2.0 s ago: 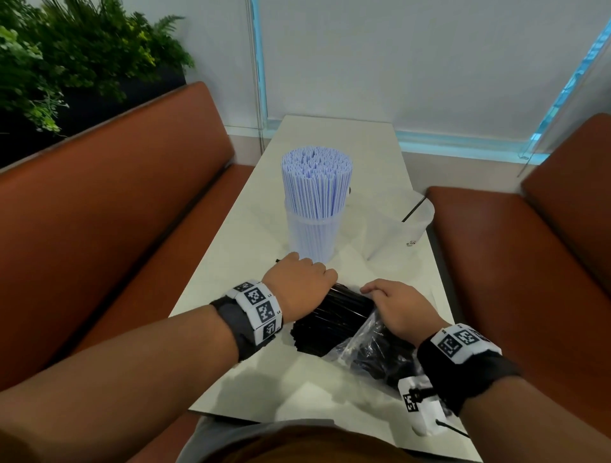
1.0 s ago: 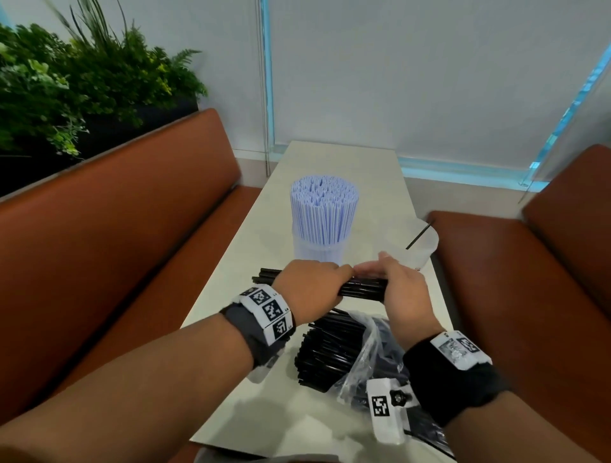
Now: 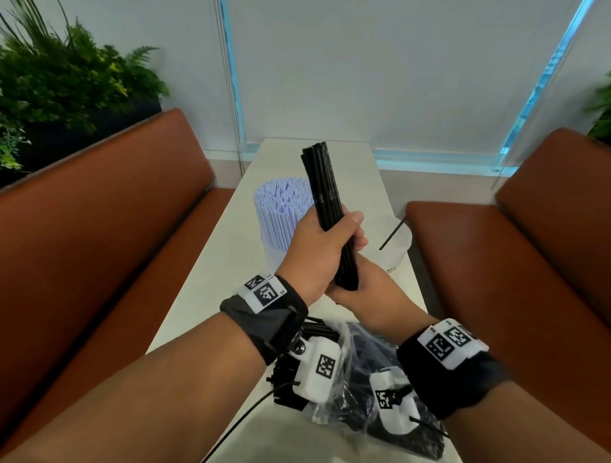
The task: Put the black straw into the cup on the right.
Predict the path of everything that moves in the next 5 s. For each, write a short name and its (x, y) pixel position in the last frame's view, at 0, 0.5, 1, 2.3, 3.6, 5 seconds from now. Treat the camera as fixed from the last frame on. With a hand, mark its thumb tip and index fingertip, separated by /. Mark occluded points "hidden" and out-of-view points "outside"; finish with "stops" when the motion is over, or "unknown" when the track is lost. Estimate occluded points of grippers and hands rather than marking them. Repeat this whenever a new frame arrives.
translucent plastic cup: (386, 244) (386, 244) (350, 284) (332, 309) stops
clear plastic bag of black straws: (358, 384) (358, 384) (358, 384) (345, 402) (337, 382) (335, 393)
bunch of black straws: (330, 216) (303, 205) (326, 190) (344, 270) stops
bunch of black straws: hidden hidden hidden hidden (254, 313) (290, 236)
left hand: (356, 216)/(346, 220) (315, 178)/(313, 184) (340, 167)/(333, 178) (329, 369)/(333, 347) (235, 307)/(250, 304) (309, 229)/(300, 228)
right hand: (326, 287)/(328, 274) (353, 274)/(364, 232) (358, 285)/(361, 292) (331, 328)/(350, 335) (346, 308)/(353, 329) (355, 255)/(322, 265)

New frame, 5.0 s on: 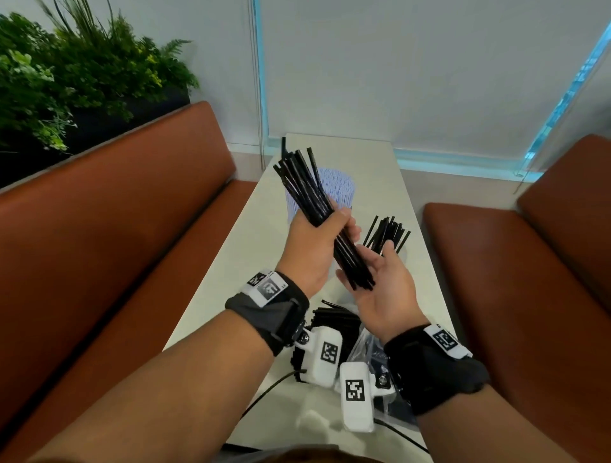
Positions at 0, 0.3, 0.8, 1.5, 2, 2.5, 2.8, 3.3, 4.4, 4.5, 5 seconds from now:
bunch of black straws: (326, 219) (324, 215) (325, 236) (357, 250) (304, 268) (324, 267) (320, 201) (331, 211) (365, 209) (369, 214) (385, 242)
left hand: (344, 213)/(336, 211) (343, 214)/(345, 218) (327, 186)/(322, 193) (369, 258)/(355, 256) (355, 258)/(348, 262) (366, 257)/(363, 253) (331, 165)/(326, 167) (344, 181)/(335, 185) (381, 201)/(375, 205) (386, 212)/(377, 212) (369, 238)/(364, 219)
right hand: (384, 242)/(351, 250) (336, 280)/(332, 261) (330, 289)/(343, 294) (388, 200)/(374, 186) (347, 228)/(341, 221) (376, 216)/(353, 216) (411, 225)/(377, 235) (360, 244)/(360, 222) (363, 295)/(360, 281) (363, 293)/(359, 281) (367, 285)/(362, 282)

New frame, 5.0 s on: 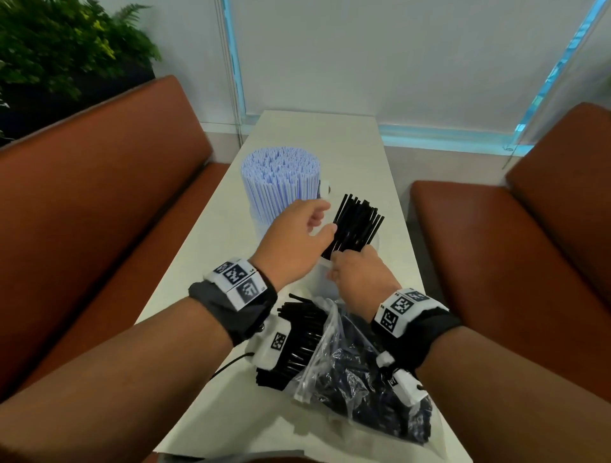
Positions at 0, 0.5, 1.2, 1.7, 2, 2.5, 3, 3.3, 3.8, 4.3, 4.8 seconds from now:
clear plastic bag of black straws: (342, 363) (333, 371) (335, 373) (323, 361) (325, 361) (332, 362) stops
bunch of black straws: hidden hidden hidden (296, 311) (261, 300) (291, 277) (264, 210) (285, 222) (289, 213) (306, 209) (328, 185)
left hand: (332, 227)/(328, 205) (316, 344)/(323, 316) (322, 328)/(329, 313) (281, 303)/(287, 297) (235, 291)/(241, 286) (271, 282)/(272, 275) (288, 200)/(281, 196) (308, 205)/(298, 204) (316, 211)/(309, 212) (316, 170)/(314, 174) (344, 175)/(341, 177)
right hand: (336, 277)/(332, 274) (331, 293)/(348, 299) (335, 323)/(338, 326) (345, 312)/(341, 323) (344, 309)/(342, 323) (357, 238)/(333, 236) (363, 237)/(324, 251) (362, 234)/(322, 246) (290, 282)/(302, 279) (309, 270)/(329, 272) (331, 270)/(337, 272)

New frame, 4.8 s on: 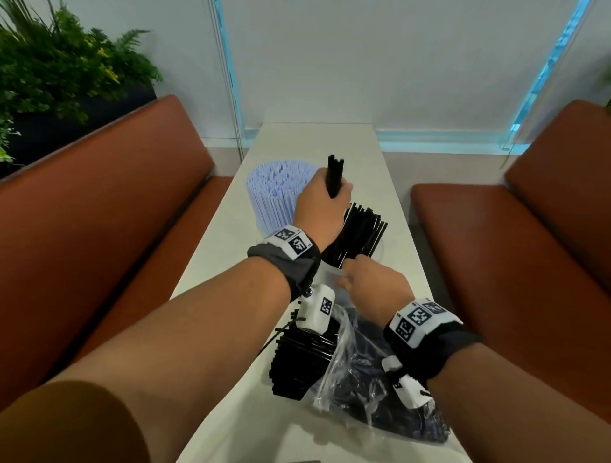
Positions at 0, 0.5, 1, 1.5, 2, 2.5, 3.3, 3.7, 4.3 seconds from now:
clear plastic bag of black straws: (351, 374) (351, 374) (351, 374) (348, 373) (351, 374) (340, 363) (347, 367) stops
bunch of black straws: (332, 196) (357, 232) hidden hidden hidden hidden hidden hidden hidden
bunch of black straws: hidden hidden hidden hidden hidden (277, 314) (276, 293) (280, 235) (277, 223)
left hand: (347, 185)/(345, 188) (366, 223)/(343, 192) (321, 299)/(321, 288) (328, 356)/(343, 318) (328, 331)/(335, 319) (260, 307)/(257, 301) (298, 299)/(292, 291) (301, 228)/(295, 213) (296, 211)/(283, 209)
right hand: (339, 278)/(345, 279) (341, 278)/(342, 275) (351, 272)/(349, 264) (342, 318)/(352, 328) (348, 315)/(348, 313) (349, 310)/(341, 310) (333, 252)/(315, 266) (367, 246)/(336, 254) (346, 254)/(331, 253)

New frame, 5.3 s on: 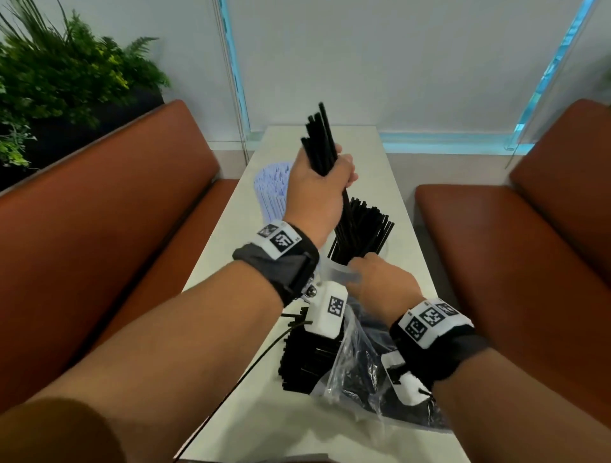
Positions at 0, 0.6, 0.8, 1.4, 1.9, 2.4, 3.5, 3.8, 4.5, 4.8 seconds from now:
bunch of black straws: (330, 174) (364, 217) hidden hidden hidden hidden hidden hidden hidden hidden
bunch of black straws: hidden hidden hidden hidden hidden hidden hidden hidden (321, 318) (278, 312)
left hand: (345, 162)/(339, 158) (375, 231)/(347, 187) (401, 219)/(385, 166) (410, 220)/(389, 202) (385, 226)/(378, 219) (376, 217)/(373, 206) (325, 311)/(323, 308) (338, 341)/(345, 313) (319, 321)/(321, 311) (267, 310)/(267, 304)
right hand: (345, 286)/(346, 275) (353, 283)/(345, 270) (357, 287)/(349, 270) (359, 292)/(348, 272) (358, 289)/(344, 270) (356, 288)/(347, 277) (347, 278)/(353, 281) (347, 323)/(360, 324) (356, 302)/(348, 295) (355, 296)/(355, 312)

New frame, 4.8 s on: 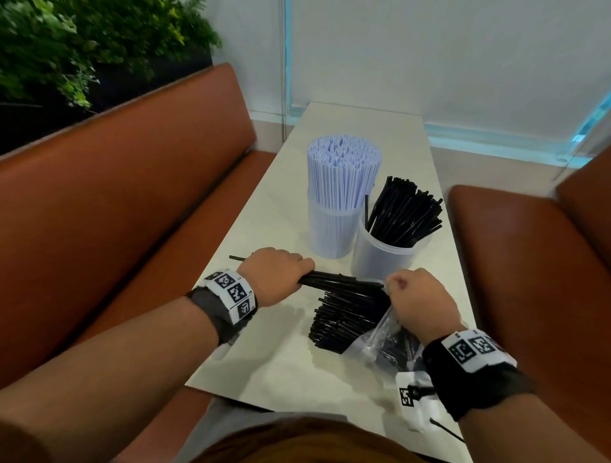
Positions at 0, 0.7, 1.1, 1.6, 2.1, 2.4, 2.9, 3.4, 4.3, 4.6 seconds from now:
clear plastic bag of black straws: (376, 332) (381, 337) (381, 337) (381, 337) (381, 337) (381, 337) (381, 337) (381, 337) (381, 337) (385, 343)
bunch of black straws: (313, 279) (326, 273) (322, 199) (335, 202) (358, 193) (375, 142) (403, 201) hidden hidden hidden
left hand: (304, 275)/(303, 270) (351, 280)/(352, 268) (344, 188)/(335, 185) (354, 197)/(347, 190) (369, 160)/(367, 157) (392, 124)/(388, 122) (418, 205)/(409, 186) (432, 215)/(436, 188) (361, 308)/(361, 297) (369, 326)/(371, 304)
right hand: (391, 276)/(388, 292) (378, 240)/(360, 253) (414, 226)/(377, 239) (357, 249)/(350, 235) (357, 268)/(372, 259) (382, 259)/(384, 257) (383, 258)/(377, 250) (381, 256)/(379, 248) (385, 252)/(383, 239) (376, 295)/(394, 300)

